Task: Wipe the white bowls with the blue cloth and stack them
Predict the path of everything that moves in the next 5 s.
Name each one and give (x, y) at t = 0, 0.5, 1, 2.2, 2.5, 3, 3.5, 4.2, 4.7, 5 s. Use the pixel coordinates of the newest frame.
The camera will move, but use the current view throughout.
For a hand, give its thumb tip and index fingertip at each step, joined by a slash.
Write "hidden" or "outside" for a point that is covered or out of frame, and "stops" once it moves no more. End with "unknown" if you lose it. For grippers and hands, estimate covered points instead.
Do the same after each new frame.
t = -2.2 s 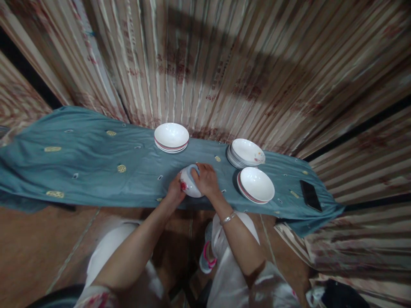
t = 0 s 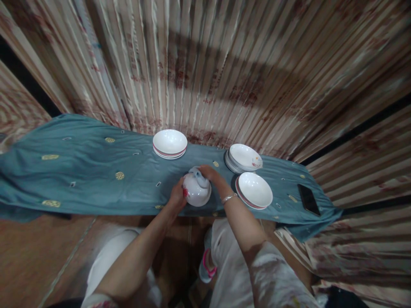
white bowl with red flower: (196, 189) (193, 184) (187, 176) (196, 174) (198, 177) (205, 178) (202, 178) (200, 179) (204, 178) (203, 176)
light blue cloth: (200, 177) (206, 182) (190, 198) (208, 196) (212, 193) (213, 196) (216, 193) (207, 164) (199, 167) (193, 187)
left hand: (184, 177)/(188, 176) (178, 174)/(184, 171) (180, 167)/(181, 169) (205, 185)/(204, 183) (205, 191)/(206, 191) (205, 193)/(197, 169) (206, 194)/(184, 168) stops
right hand: (195, 166)/(196, 174) (206, 176)/(200, 175) (199, 190)/(195, 192) (212, 185)/(211, 191) (216, 175)/(214, 184) (218, 179)/(218, 187) (218, 177)/(217, 174) (207, 169)/(201, 167) (195, 178)/(184, 174) (198, 186)/(188, 188)

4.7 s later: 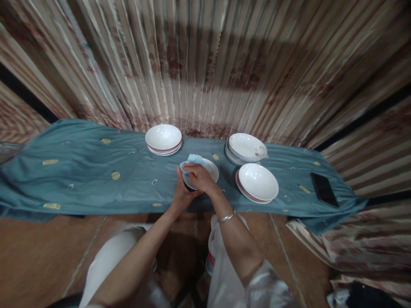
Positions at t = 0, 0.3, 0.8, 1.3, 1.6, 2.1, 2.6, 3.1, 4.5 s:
white bowl with red flower: (201, 173) (200, 171) (199, 173) (200, 173) (198, 172) (219, 165) (261, 173) (259, 178) (258, 180)
light blue cloth: (194, 162) (189, 183) (210, 189) (218, 200) (216, 198) (245, 200) (284, 209) (278, 212) (278, 214)
left hand: (201, 190)/(180, 165) (201, 189)/(178, 165) (201, 190)/(178, 163) (202, 190)/(178, 163) (201, 188)/(177, 162) (224, 187)/(192, 151) (265, 193)/(241, 155) (263, 197)/(244, 160) (249, 197)/(228, 162)
right hand: (191, 173)/(179, 170) (193, 182)/(183, 184) (210, 184)/(206, 191) (218, 183)/(215, 182) (215, 179)/(210, 180) (244, 176)/(233, 173) (283, 186)/(272, 181) (279, 190)/(269, 184) (282, 188)/(276, 178)

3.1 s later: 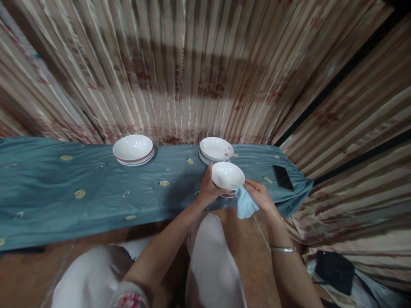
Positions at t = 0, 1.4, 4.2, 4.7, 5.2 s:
white bowl with red flower: (133, 147) (133, 147) (128, 147) (142, 160) (158, 178)
light blue cloth: (245, 204) (242, 205) (148, 172) (159, 190) (175, 169)
left hand: (231, 193)/(213, 162) (218, 195)/(198, 166) (121, 159)/(109, 152) (135, 171)/(121, 163) (146, 183)/(140, 174)
right hand: (244, 184)/(237, 181) (243, 182)/(239, 175) (141, 154)/(148, 144) (156, 168)/(165, 159) (179, 162)/(181, 156)

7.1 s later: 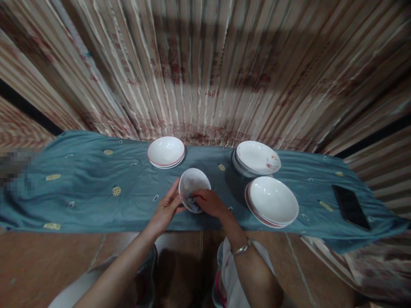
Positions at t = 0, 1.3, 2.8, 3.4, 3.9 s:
light blue cloth: (193, 202) (205, 179) (191, 187) (193, 204) (185, 186)
right hand: (196, 198)/(188, 201) (197, 189)/(191, 179) (193, 192)/(186, 185) (192, 198)/(184, 202) (188, 188)/(182, 178)

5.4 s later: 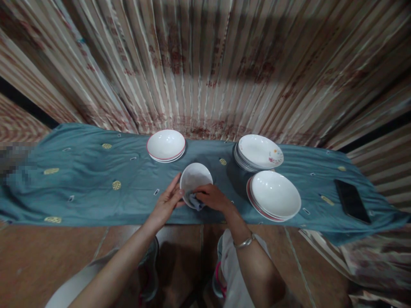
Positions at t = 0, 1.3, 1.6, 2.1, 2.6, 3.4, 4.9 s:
white bowl with red flower: (196, 185) (190, 182) (190, 182) (189, 182) (185, 182) (184, 184) (190, 186)
light blue cloth: (195, 200) (190, 180) (182, 187) (188, 199) (206, 177) (211, 174) (202, 177)
left hand: (185, 189)/(180, 173) (176, 186)/(174, 176) (176, 186)/(175, 176) (175, 187)/(175, 177) (170, 187)/(166, 177) (192, 200)/(195, 199) (179, 180)/(184, 180)
right hand: (196, 195)/(191, 201) (189, 185)/(184, 181) (183, 192)/(178, 190) (184, 204)/(182, 200) (209, 175)/(208, 172) (214, 172)/(212, 169) (201, 170)/(198, 162)

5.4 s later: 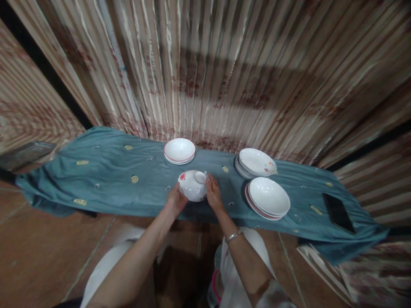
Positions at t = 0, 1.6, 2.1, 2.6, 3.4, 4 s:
light blue cloth: (206, 178) (187, 172) (182, 176) (197, 176) (207, 183) (202, 193)
right hand: (208, 178)/(205, 173) (176, 187)/(175, 187) (183, 173)/(181, 177) (193, 168)/(191, 172) (208, 183)/(208, 176) (197, 200)/(204, 187)

